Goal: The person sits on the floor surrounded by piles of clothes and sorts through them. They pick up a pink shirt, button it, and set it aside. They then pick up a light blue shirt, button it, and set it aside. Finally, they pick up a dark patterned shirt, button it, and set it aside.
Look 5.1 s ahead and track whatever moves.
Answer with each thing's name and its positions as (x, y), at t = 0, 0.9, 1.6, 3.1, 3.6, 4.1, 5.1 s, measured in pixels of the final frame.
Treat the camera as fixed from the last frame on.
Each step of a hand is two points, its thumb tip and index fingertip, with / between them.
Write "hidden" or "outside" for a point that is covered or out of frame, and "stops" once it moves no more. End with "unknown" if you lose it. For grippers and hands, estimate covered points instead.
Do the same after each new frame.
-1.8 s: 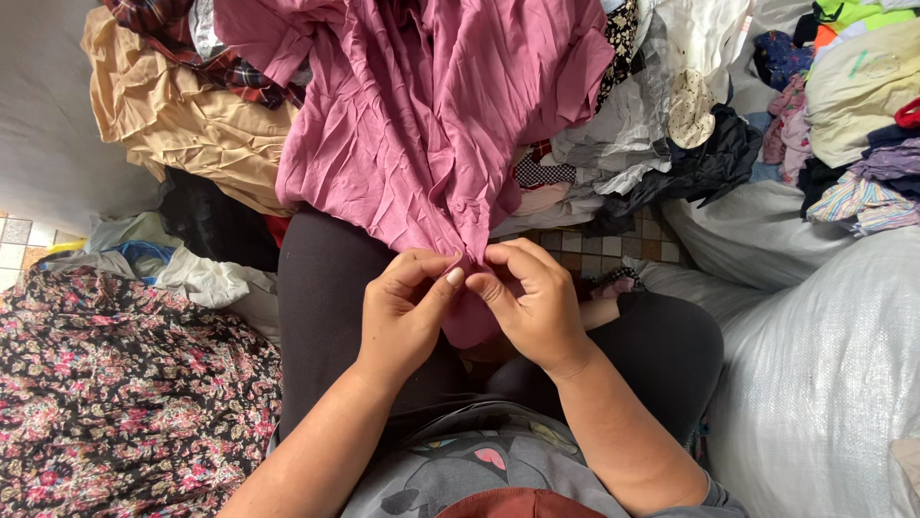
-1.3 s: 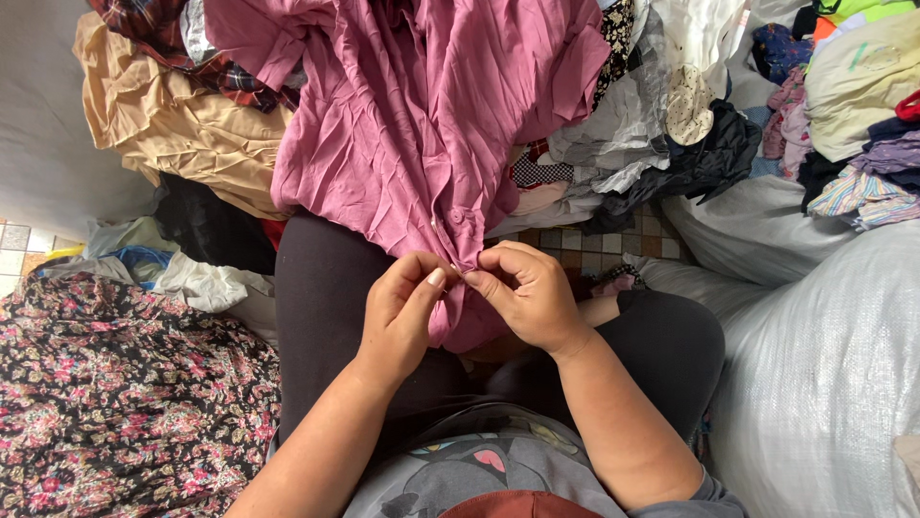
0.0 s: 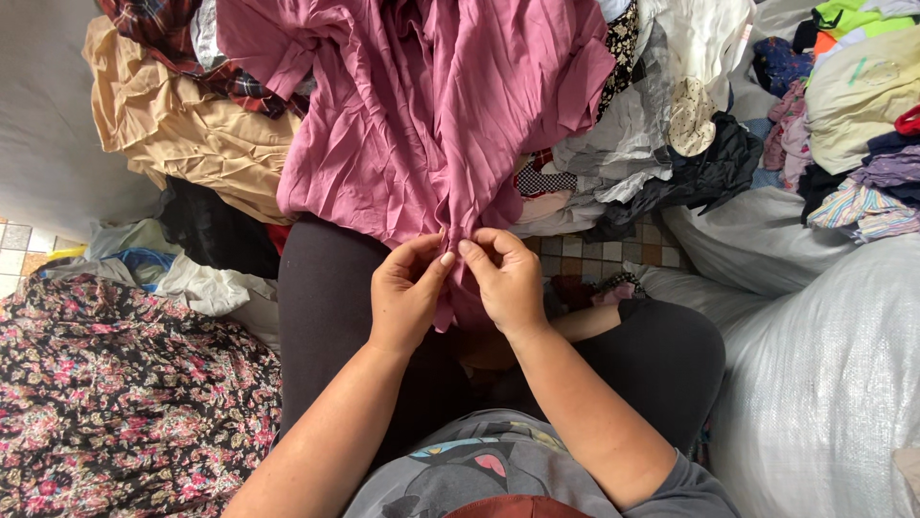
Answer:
pink buttoned blouse: (424, 122) (422, 124) (419, 104) (498, 46) (387, 51) (409, 66) (397, 222)
left hand: (453, 260)/(443, 240) (449, 260)/(445, 239) (444, 269)/(424, 249) unknown
right hand: (459, 249)/(466, 247) (458, 245)/(463, 251) (453, 242)/(458, 254) outside (603, 87)/(623, 75) (593, 181)/(594, 185) (549, 277)/(557, 264)

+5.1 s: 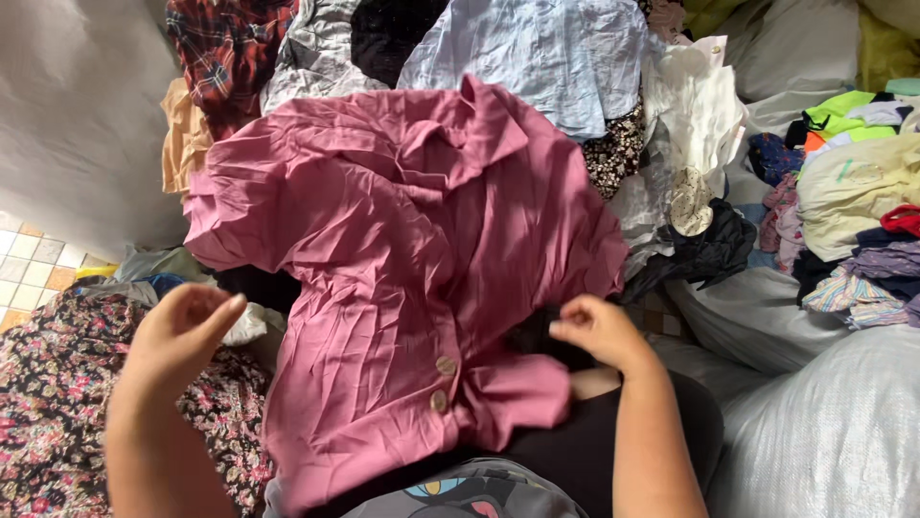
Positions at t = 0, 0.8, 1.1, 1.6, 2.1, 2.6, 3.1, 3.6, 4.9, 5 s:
pink buttoned blouse: (417, 273) (221, 331) outside outside (128, 397) stops
light blue shirt: (525, 50) (525, 50) (525, 50) (525, 50) (525, 50) (525, 50) (525, 50) (478, 56) (460, 293) (497, 264)
left hand: (244, 310)/(235, 316) outside unknown
right hand: (554, 336)/(562, 324) (557, 152)/(548, 117) (95, 56)/(89, 32) (259, 316)/(239, 306) (298, 330)/(286, 320) (451, 329)/(449, 312) (531, 132)/(546, 124) (493, 223)/(486, 234) (512, 306)/(527, 269) (516, 308)/(523, 272)

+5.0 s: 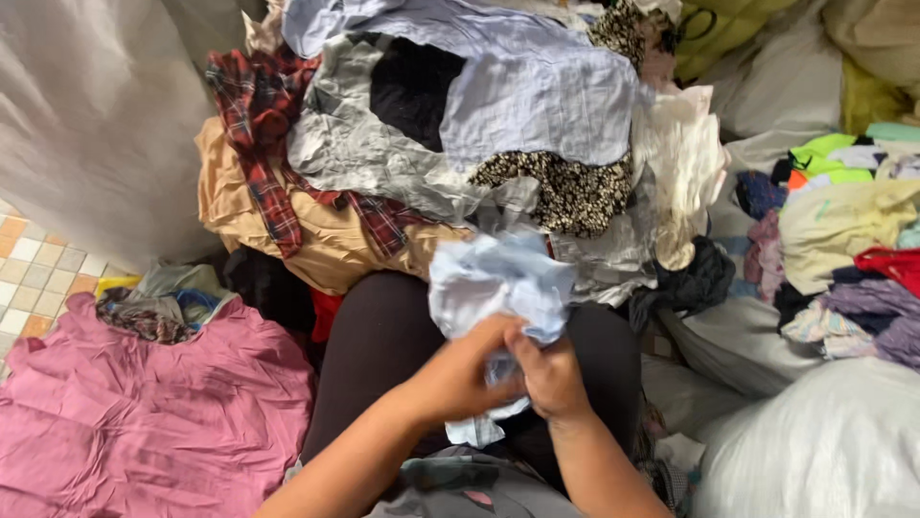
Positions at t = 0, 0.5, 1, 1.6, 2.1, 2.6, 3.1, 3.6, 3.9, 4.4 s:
light blue shirt: (500, 295) (541, 344) (559, 312) (589, 293) (597, 249) (471, 259) (456, 342) (454, 325) (451, 337) (456, 341)
left hand: (517, 369)/(510, 328) (496, 314)/(522, 283) (557, 333)/(549, 280) (442, 225)/(446, 231) (379, 195)/(382, 207) (133, 286)/(89, 239) (348, 384)/(326, 372) (381, 335)/(377, 346) (405, 343)/(391, 354) (424, 359)/(381, 316)
right hand: (517, 338)/(524, 305) (571, 322)/(589, 287) (583, 304)/(589, 285) (775, 282)/(775, 259) (877, 235)/(872, 233) (816, 231)/(814, 233) (602, 361)/(621, 362) (701, 348)/(700, 350) (737, 363)/(742, 368) (638, 383)/(668, 353)

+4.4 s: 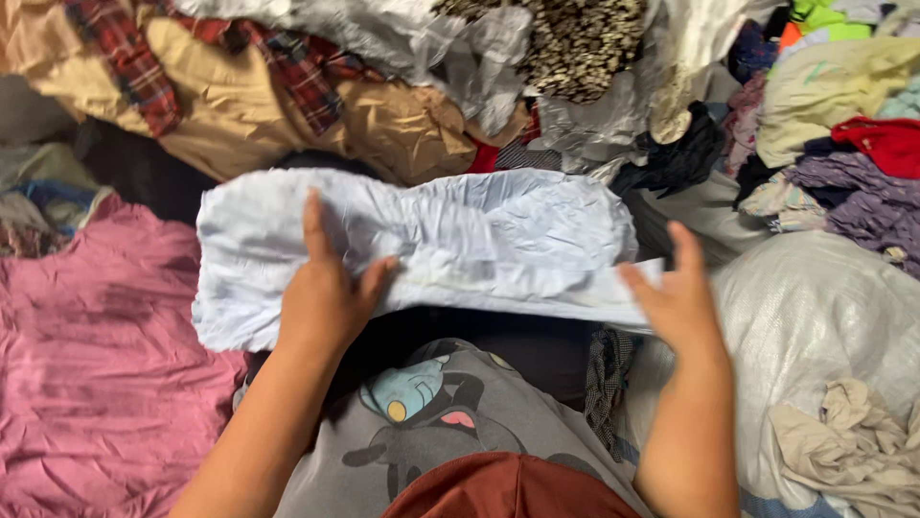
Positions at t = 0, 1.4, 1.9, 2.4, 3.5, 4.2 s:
light blue shirt: (438, 252) (877, 489) (843, 482) stops
pale lavender collared shirt: outside outside outside outside (460, 23) (510, 112)
right hand: (628, 274)/(660, 239) (840, 445)/(880, 444) (705, 302)/(696, 294) (495, 11)/outside (534, 207)/(499, 190) (586, 224)/(568, 213)

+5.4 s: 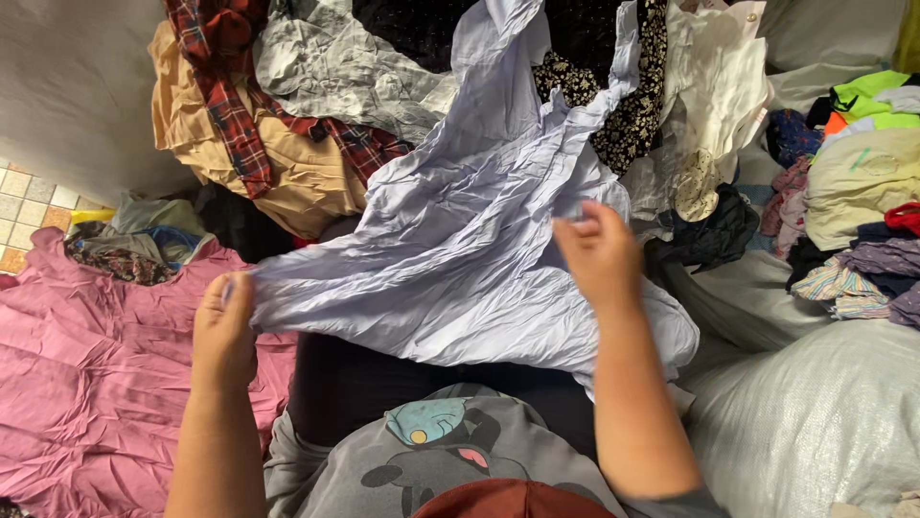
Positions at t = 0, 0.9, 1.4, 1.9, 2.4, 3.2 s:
pale lavender collared shirt: (474, 259) (442, 290) (589, 298) (604, 372) (492, 286) (572, 286)
left hand: (243, 282)/(252, 286) (242, 352)/(198, 320) (352, 234)/(348, 219) (527, 314)/(537, 357) (356, 205)/(387, 212) (393, 189)/(380, 225)
right hand: (548, 233)/(575, 218) (483, 169)/(464, 155) outside (637, 381)/(652, 321) (645, 315)/(635, 319) (864, 288)/(842, 305)

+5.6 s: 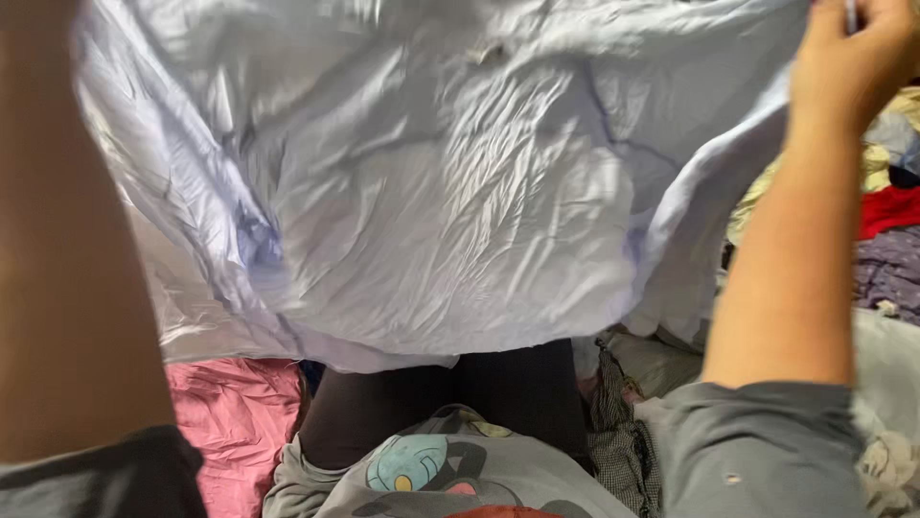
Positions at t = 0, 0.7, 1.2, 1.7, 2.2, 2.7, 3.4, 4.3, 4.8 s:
pale lavender collared shirt: (453, 187) (439, 274) stops
right hand: outside/(829, 16) (459, 352)/(465, 331) (440, 276)/(441, 274) (440, 284)/(444, 286) (442, 260)/(443, 267) (435, 265)/(442, 272) (434, 267)/(436, 276) (441, 281)/(440, 289) (432, 283)/(445, 290)

